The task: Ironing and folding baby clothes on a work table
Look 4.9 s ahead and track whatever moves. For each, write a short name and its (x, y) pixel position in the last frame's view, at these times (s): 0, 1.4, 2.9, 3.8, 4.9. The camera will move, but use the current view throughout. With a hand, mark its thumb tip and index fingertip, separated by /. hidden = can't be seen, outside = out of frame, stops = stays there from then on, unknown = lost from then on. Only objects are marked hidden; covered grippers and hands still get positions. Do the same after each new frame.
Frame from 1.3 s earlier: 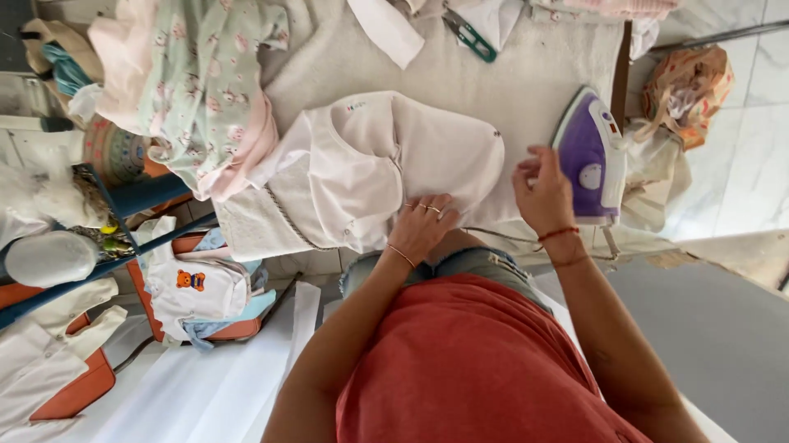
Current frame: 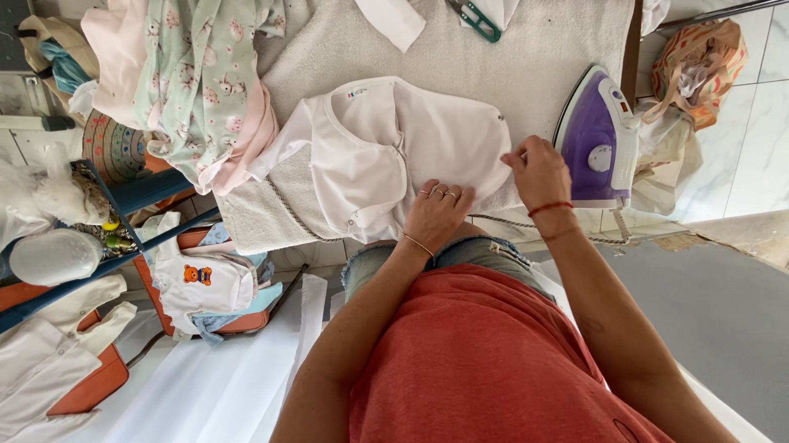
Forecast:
purple and white iron: (598, 143) (470, 172) (406, 140) (467, 146) (504, 163)
white baby bodysuit with orange bear: (397, 154) (381, 168) (370, 174) (385, 161) (400, 161)
left hand: (466, 198)/(466, 196) (385, 87)/(368, 86) (374, 79)/(363, 86) (372, 79)/(364, 93) (443, 111)/(432, 95)
right hand: (502, 154)/(522, 156) (468, 181)/(470, 148) (401, 152)/(409, 112) (473, 161)/(478, 121) (495, 177)/(507, 140)

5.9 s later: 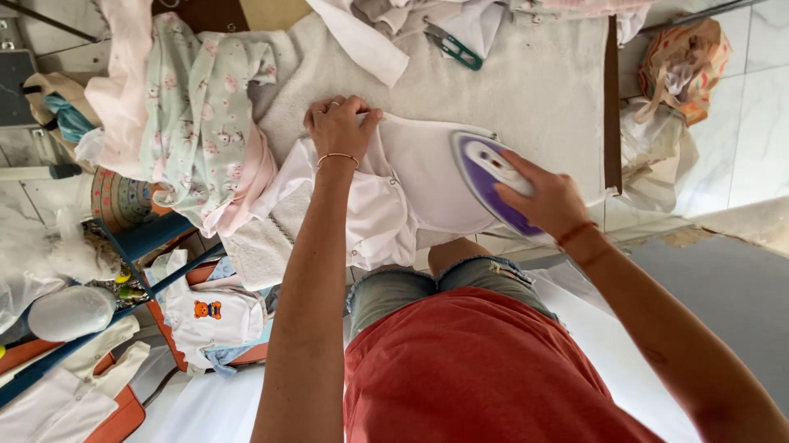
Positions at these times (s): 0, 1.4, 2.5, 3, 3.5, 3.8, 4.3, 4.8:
purple and white iron: (497, 182) (561, 166) (566, 156) stops
white baby bodysuit with orange bear: (394, 185) (382, 201) (365, 283) (392, 318) (390, 186) (389, 175) (370, 177) (366, 176)
left hand: (377, 110)/(363, 112) (353, 162)/(342, 156) (358, 385)/(371, 368) (336, 407)/(321, 380) (328, 168)/(324, 153) (437, 219)/(420, 205) (385, 183)/(376, 177) (409, 172)/(409, 162)
right hand: (497, 188)/(499, 151) (565, 161)/(581, 131) (424, 245)/(353, 223) (517, 309)/(513, 308) (457, 147)/(443, 135) (449, 194)/(451, 181) (448, 196)/(453, 193) (478, 115)/(490, 98)

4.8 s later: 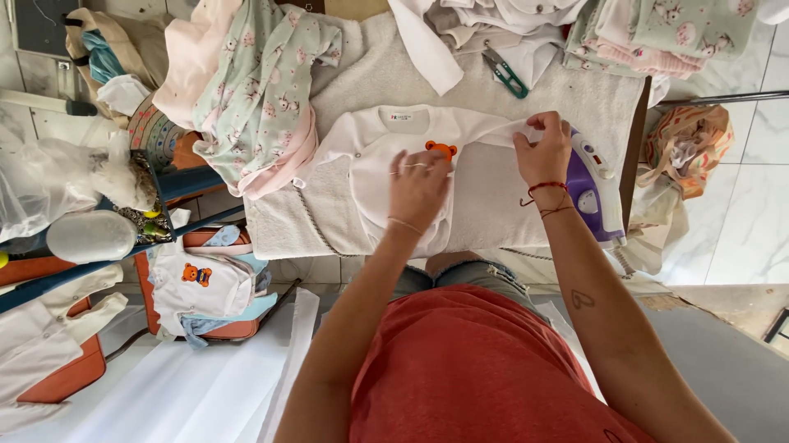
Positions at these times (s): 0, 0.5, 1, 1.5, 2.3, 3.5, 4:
purple and white iron: (593, 191) (593, 191) (593, 191) (593, 191) (593, 191) (556, 182) (508, 175)
left hand: (444, 177)/(448, 166) (454, 164)/(473, 122) (452, 171)/(471, 123) (454, 171)/(472, 124) (454, 168)/(473, 123) (454, 168)/(475, 167) (419, 218)/(437, 209)
right hand: (517, 139)/(532, 126) (546, 136)/(551, 129) (527, 144)/(538, 126) (535, 142)/(538, 127) (550, 140)/(550, 122) (541, 178)/(560, 144) (490, 163)/(502, 130)

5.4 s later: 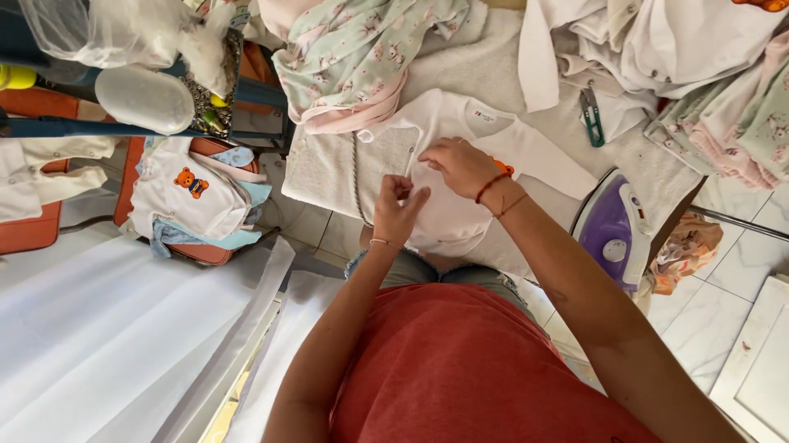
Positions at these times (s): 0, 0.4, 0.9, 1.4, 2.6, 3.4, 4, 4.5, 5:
left hand: (422, 191)/(408, 187) (410, 172)/(405, 171) (415, 156)/(416, 149) (408, 164)/(404, 164) (416, 232)/(425, 227) (429, 254)/(419, 247) (419, 241)/(409, 237) stops
right hand: (428, 164)/(424, 166) (438, 168)/(444, 176) (424, 156)/(427, 157) (420, 151)/(423, 147) (437, 247)/(437, 246) (438, 257)/(438, 255) (434, 238)/(436, 239) stops

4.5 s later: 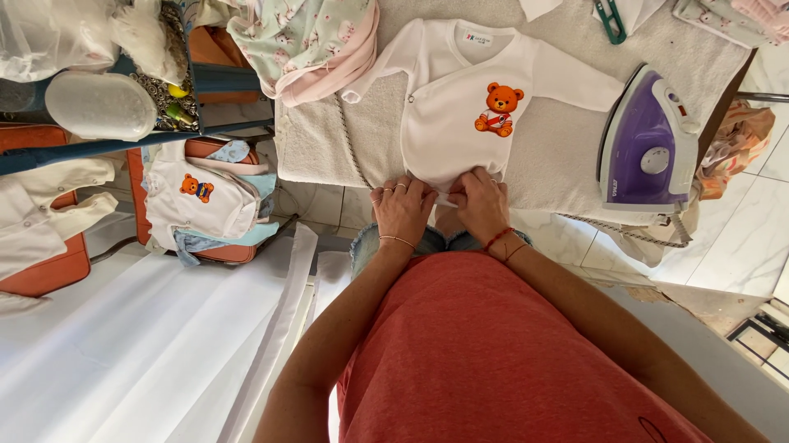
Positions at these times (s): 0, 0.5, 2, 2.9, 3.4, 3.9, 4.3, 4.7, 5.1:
purple and white iron: (650, 143) (650, 143) (650, 143) (650, 143) (650, 143) (650, 143) (575, 176) (403, 140) (409, 136)
white baby bodysuit with orange bear: (465, 108) (464, 109) (459, 112) (511, 69) (515, 70) (509, 73) stops
left hand: (434, 196)/(421, 195) (433, 196)/(422, 193) (368, 87)/(349, 85) (396, 133)/(392, 143) (390, 139)/(379, 138) (463, 111)/(428, 65) (358, 192)/(359, 176) (307, 196)/(310, 184) (284, 194)/(290, 185)
right hand: (448, 195)/(457, 192) (446, 194)/(454, 192) (489, 87)/(521, 54) (429, 85)/(429, 81) (432, 97)/(408, 56) (665, 137)/(722, 134) (573, 175)/(594, 114) (394, 121)/(421, 88) (394, 109)/(421, 80)

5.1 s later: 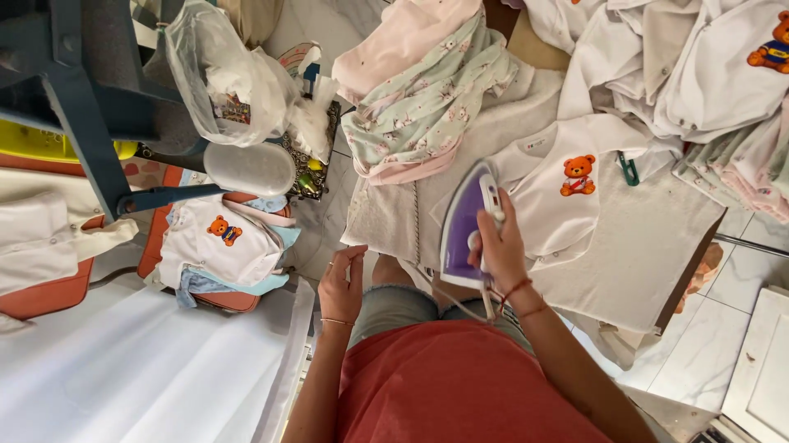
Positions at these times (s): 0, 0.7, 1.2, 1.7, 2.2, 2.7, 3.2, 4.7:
purple and white iron: (472, 226) (471, 202) (595, 305) (665, 292) (672, 279) (672, 279) (672, 279) hidden
white baby bodysuit with orange bear: (554, 188) (554, 188) (554, 188) (564, 207) (556, 236) (537, 245) (537, 250) (162, 266)
left hand: (358, 258)/(366, 251) (374, 259)/(381, 253) (470, 254)/(462, 248) (530, 242)/(517, 242) (527, 244)/(504, 245) (507, 244)/(483, 228) (516, 251)/(498, 239) (267, 326)/(260, 337)
right hand: (481, 208)/(499, 188) (475, 190)/(489, 164) (611, 307)/(619, 273) (698, 290)/(725, 266) (576, 228)/(578, 221) (587, 196)/(587, 208) (569, 219)/(569, 218) (295, 262)/(295, 252)

